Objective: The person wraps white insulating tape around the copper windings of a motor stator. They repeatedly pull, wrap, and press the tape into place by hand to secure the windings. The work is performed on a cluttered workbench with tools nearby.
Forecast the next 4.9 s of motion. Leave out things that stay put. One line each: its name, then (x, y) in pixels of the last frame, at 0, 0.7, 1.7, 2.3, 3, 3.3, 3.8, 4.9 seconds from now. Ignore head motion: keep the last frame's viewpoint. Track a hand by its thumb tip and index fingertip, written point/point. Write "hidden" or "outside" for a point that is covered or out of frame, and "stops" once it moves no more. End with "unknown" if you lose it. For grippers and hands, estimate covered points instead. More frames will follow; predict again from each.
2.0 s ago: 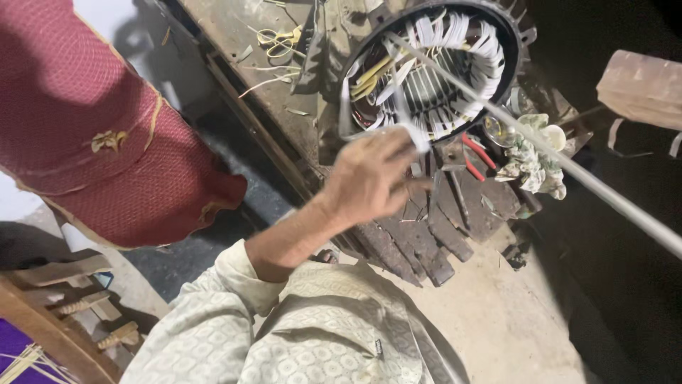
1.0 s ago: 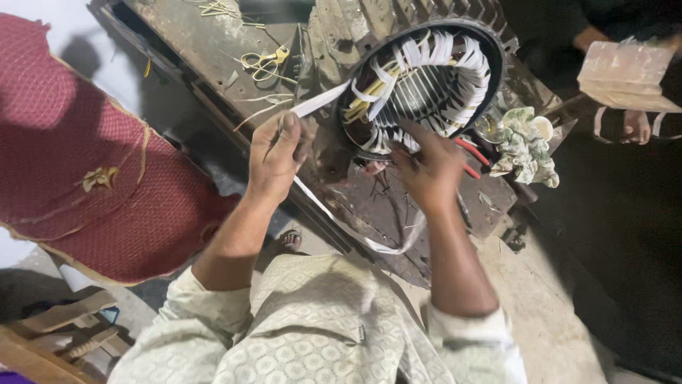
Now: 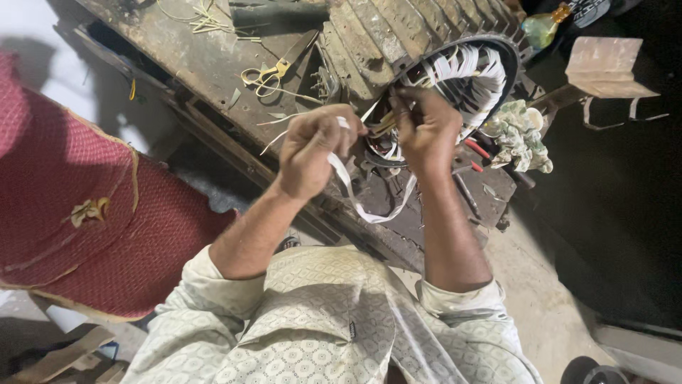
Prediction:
white insulating tape strip: (343, 176) (353, 169) (379, 187) (369, 194) (353, 188) (351, 191) (343, 201) (350, 188)
thin copper wire needle: (379, 130) (337, 240) (397, 210) (389, 208) (344, 200) hidden hidden hidden
left hand: (341, 131)/(346, 163) (394, 223)/(385, 199) (384, 209)/(386, 202) (375, 231)/(374, 232) (337, 175)/(324, 165) (338, 177)/(333, 169) (337, 182)/(335, 175) (357, 161)/(348, 150)
right hand: (402, 105)/(404, 94) (393, 211)/(388, 208) (410, 219)/(401, 217) (401, 209)/(396, 204) (403, 140)/(399, 132) (404, 142)/(400, 134) (387, 146)/(384, 136) (394, 114)/(393, 106)

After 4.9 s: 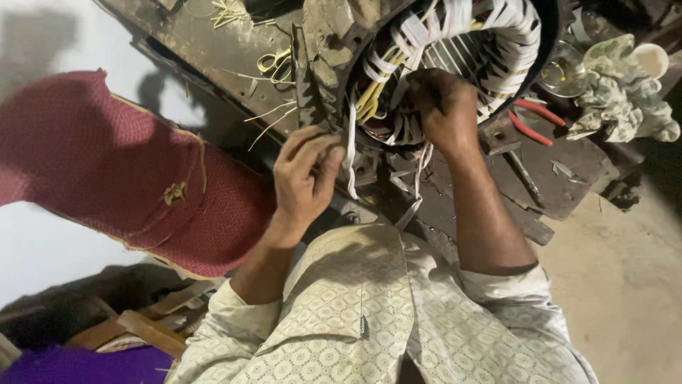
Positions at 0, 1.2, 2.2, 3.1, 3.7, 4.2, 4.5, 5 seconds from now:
white insulating tape strip: (352, 176) (394, 243) (330, 206) (341, 138) (365, 209) (363, 204) (361, 203) (344, 193)
thin copper wire needle: hidden hidden hidden (417, 226) (412, 147) (377, 170) (365, 182) hidden
left hand: (346, 149)/(338, 136) (377, 318)/(390, 311) (168, 182)/(214, 184) (411, 226)/(398, 196) (355, 109)/(353, 100) (360, 116)/(358, 108) (357, 115)/(354, 106) (324, 107)/(320, 103)
right hand: (410, 81)/(410, 71) (349, 169)/(346, 157) outside/(669, 247) (453, 233)/(443, 228) (427, 158)/(425, 155) (396, 173)/(395, 177) (378, 184)/(378, 184) (375, 136)/(376, 124)

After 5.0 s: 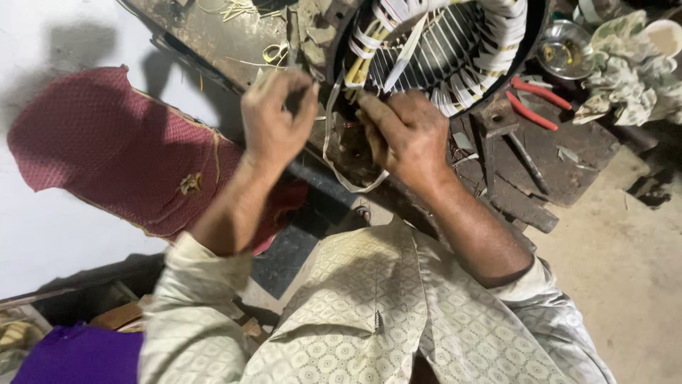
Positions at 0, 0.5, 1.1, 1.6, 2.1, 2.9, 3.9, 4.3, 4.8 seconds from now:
white insulating tape strip: (336, 171) (346, 176) (346, 174) (331, 179) (329, 189) (322, 181) (325, 184) (350, 133) (314, 188)
thin copper wire needle: hidden hidden (323, 93) (346, 108) (326, 111) (370, 112) (396, 119) (377, 100) (382, 161)
left hand: (315, 86)/(311, 83) (318, 114)/(304, 102) (345, 132)/(327, 115) (332, 134)/(330, 117) (342, 142)/(352, 130) (322, 157)/(332, 146) (315, 188)/(321, 189) (350, 176)/(349, 185) (346, 186)/(331, 152)
right hand: (366, 115)/(366, 102) (383, 85)/(382, 75) (381, 103)/(385, 104) (370, 84)/(368, 69) (351, 80)/(349, 81) (394, 78)/(404, 78) (386, 76)/(396, 72) (380, 66)/(366, 42) (390, 144)/(389, 129)

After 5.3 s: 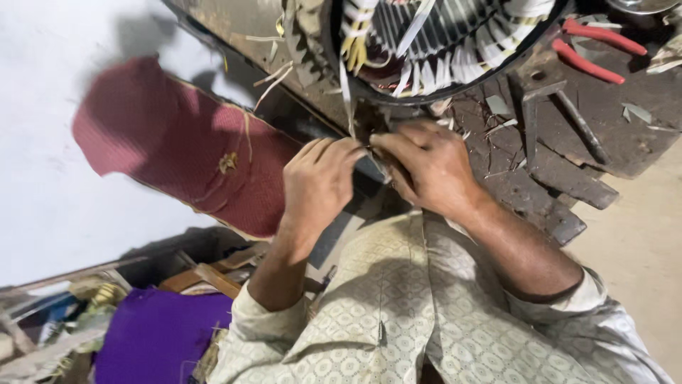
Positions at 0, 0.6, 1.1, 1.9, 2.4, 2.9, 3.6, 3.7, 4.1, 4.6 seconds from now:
white insulating tape strip: (352, 126) (361, 116) (340, 103) (356, 150) (358, 153) (356, 156) (384, 164) (394, 174) (372, 166) (369, 179)
left hand: (353, 149)/(350, 144) (319, 129)/(316, 122) (346, 115)/(342, 100) (336, 127)/(342, 119) (339, 129)/(347, 119) (338, 132)/(343, 124) (377, 123)/(381, 110) (377, 122)/(380, 108) (356, 106)/(347, 91) (359, 84)/(362, 85)
right hand: (388, 153)/(382, 138) (455, 74)/(450, 60) (416, 72)/(411, 45) (413, 77)/(416, 47) (405, 70)/(408, 52) (396, 88)/(398, 60) (405, 3)/outside outside (417, 9)/(417, 3) (422, 43)/(412, 30)

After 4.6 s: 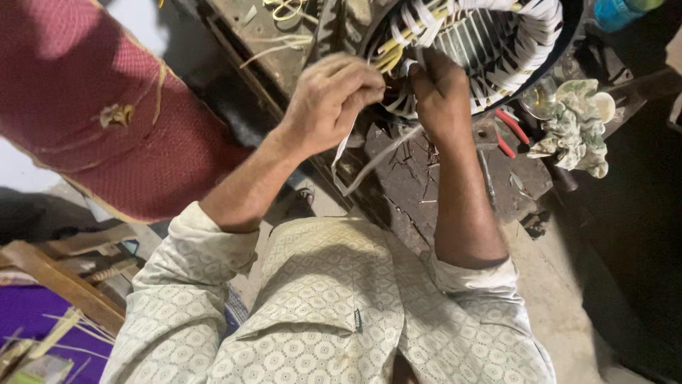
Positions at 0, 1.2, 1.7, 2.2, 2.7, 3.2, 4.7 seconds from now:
white insulating tape strip: (341, 176) (340, 159) (303, 152) (307, 175) (330, 232) (380, 202) (358, 133)
thin copper wire needle: hidden hidden (359, 161) (431, 133) hidden hidden hidden
left hand: (378, 87)/(379, 90) (329, 95)/(344, 103) (305, 126)/(318, 134) (268, 188)/(284, 191) (289, 265)/(297, 269) (404, 308)/(394, 292) (345, 131)/(344, 131)
right hand: (415, 76)/(408, 62) (491, 227)/(491, 219) (363, 87)/(370, 90) (414, 78)/(421, 83) (410, 66)/(413, 58) (415, 49)/(401, 36) (405, 163)/(404, 163)

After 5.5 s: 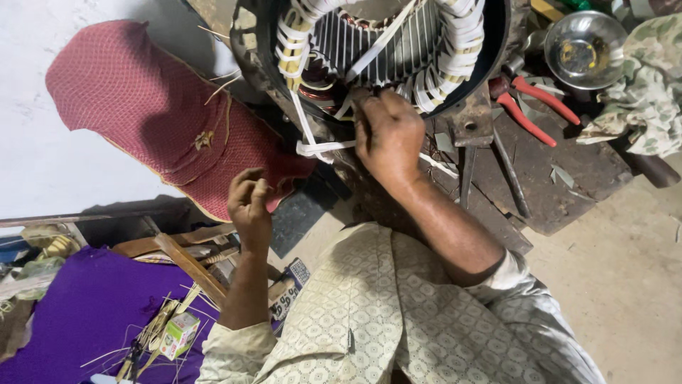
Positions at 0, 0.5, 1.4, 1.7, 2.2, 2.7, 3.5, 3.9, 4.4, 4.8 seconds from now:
white insulating tape strip: (314, 148) (315, 147) (317, 148) (315, 157) (360, 161) (381, 152) (365, 115) (353, 124) (363, 121) (361, 121)
left hand: (263, 183)/(269, 186) (283, 145)/(281, 137) (303, 132)/(299, 114) (305, 128)/(308, 116) (345, 120)/(348, 111) (335, 125)/(336, 114) (341, 141)/(337, 131) (334, 147)/(330, 138) (352, 140)/(355, 134) (344, 142)/(344, 133)
right hand: (364, 108)/(360, 92) (376, 91)/(375, 79) (362, 97)/(363, 92) (376, 63)/(367, 53) (374, 15)/(364, 15) (409, 6)/(404, 24) outside outside (362, 13)/(358, 20) (390, 15)/(378, 12)

